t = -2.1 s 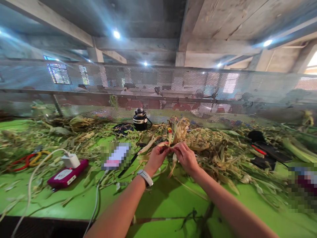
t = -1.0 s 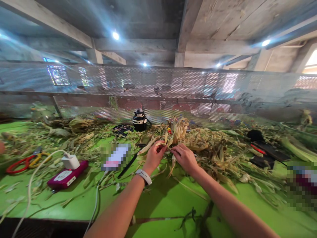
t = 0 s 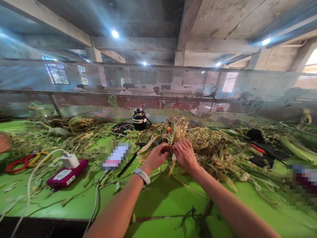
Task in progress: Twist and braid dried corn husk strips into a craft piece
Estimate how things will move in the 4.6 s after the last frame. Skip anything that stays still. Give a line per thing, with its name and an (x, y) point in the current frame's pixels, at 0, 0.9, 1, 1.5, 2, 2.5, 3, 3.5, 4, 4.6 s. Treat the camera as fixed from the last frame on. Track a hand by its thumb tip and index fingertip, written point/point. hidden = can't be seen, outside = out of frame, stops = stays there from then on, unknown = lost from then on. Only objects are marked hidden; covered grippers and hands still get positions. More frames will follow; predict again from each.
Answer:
left hand: (169, 153)/(173, 151) (168, 146)/(165, 142) (167, 145)/(164, 142) (170, 149)/(170, 145) (168, 150)/(174, 147) (172, 151)/(173, 147) (171, 148)/(169, 145) (171, 150)/(169, 146) (171, 151)/(171, 148) (171, 155)/(173, 146)
right hand: (172, 148)/(171, 150) (171, 148)/(170, 149) (171, 149)/(169, 151) (173, 151)/(169, 149) (173, 147)/(172, 149) (173, 146)/(175, 147) (173, 147)/(173, 146) (173, 147)/(174, 149) (174, 146)/(175, 143) (173, 150)/(174, 152)

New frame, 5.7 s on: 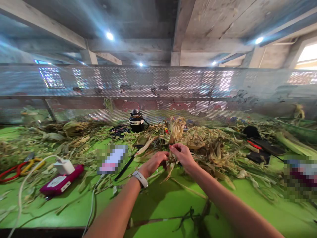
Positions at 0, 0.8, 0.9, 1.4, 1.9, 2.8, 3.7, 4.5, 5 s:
left hand: (169, 159)/(169, 162) (173, 154)/(170, 158) (173, 156)/(171, 159) (167, 148)/(165, 150) (166, 146)/(163, 149) (176, 159)/(174, 162) (167, 147)/(166, 146) (164, 146)/(165, 148) (175, 155)/(172, 157)
right hand: (169, 146)/(171, 150) (171, 146)/(176, 154) (172, 144)/(177, 152) (170, 147)/(174, 155) (170, 150)/(173, 156) (169, 149)/(171, 152) (169, 150)/(172, 156) (173, 144)/(176, 153) (173, 143)/(178, 152)

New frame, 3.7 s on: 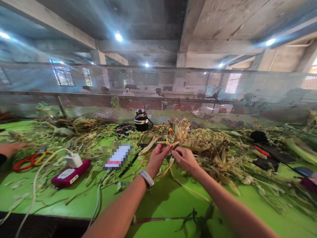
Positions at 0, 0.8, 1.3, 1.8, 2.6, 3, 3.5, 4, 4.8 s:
left hand: (172, 147)/(170, 147) (169, 147)/(169, 148) (179, 156)/(176, 158) (171, 148)/(169, 150) (180, 155)/(176, 159) (172, 149)/(171, 147) (174, 150)/(171, 148) (178, 154)/(174, 153) (180, 157)/(178, 159)
right hand: (174, 151)/(176, 157) (178, 145)/(180, 154) (178, 144)/(182, 154) (170, 152)/(174, 160) (178, 142)/(180, 153) (175, 146)/(174, 153) (174, 149)/(175, 154) (180, 146)/(182, 153) (174, 148)/(174, 150)

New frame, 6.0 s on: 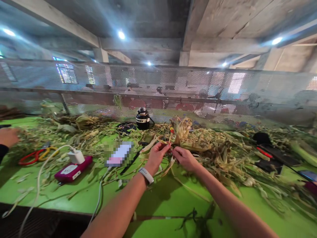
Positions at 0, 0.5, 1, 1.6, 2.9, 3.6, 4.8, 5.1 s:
left hand: (172, 146)/(170, 146) (174, 147)/(171, 151) (182, 161)/(177, 163) (179, 153)/(176, 156) (168, 143)/(166, 143) (171, 146)/(169, 144) stops
right hand: (171, 151)/(176, 159) (181, 142)/(181, 146) (172, 150)/(170, 152) (180, 143)/(184, 152) (179, 145)/(180, 149) (172, 155)/(168, 153) (174, 150)/(174, 152) (173, 152)/(171, 153)

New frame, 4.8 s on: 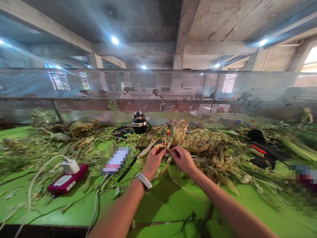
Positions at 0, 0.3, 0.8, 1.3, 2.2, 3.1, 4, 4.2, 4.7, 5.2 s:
left hand: (169, 150)/(168, 146) (169, 150)/(167, 147) (172, 154)/(171, 153) (170, 155)/(171, 155) (171, 151)/(170, 148) (172, 152)/(170, 149) (171, 153)/(171, 150) (170, 152)/(170, 149) (168, 149)/(166, 147) (168, 153)/(170, 148)

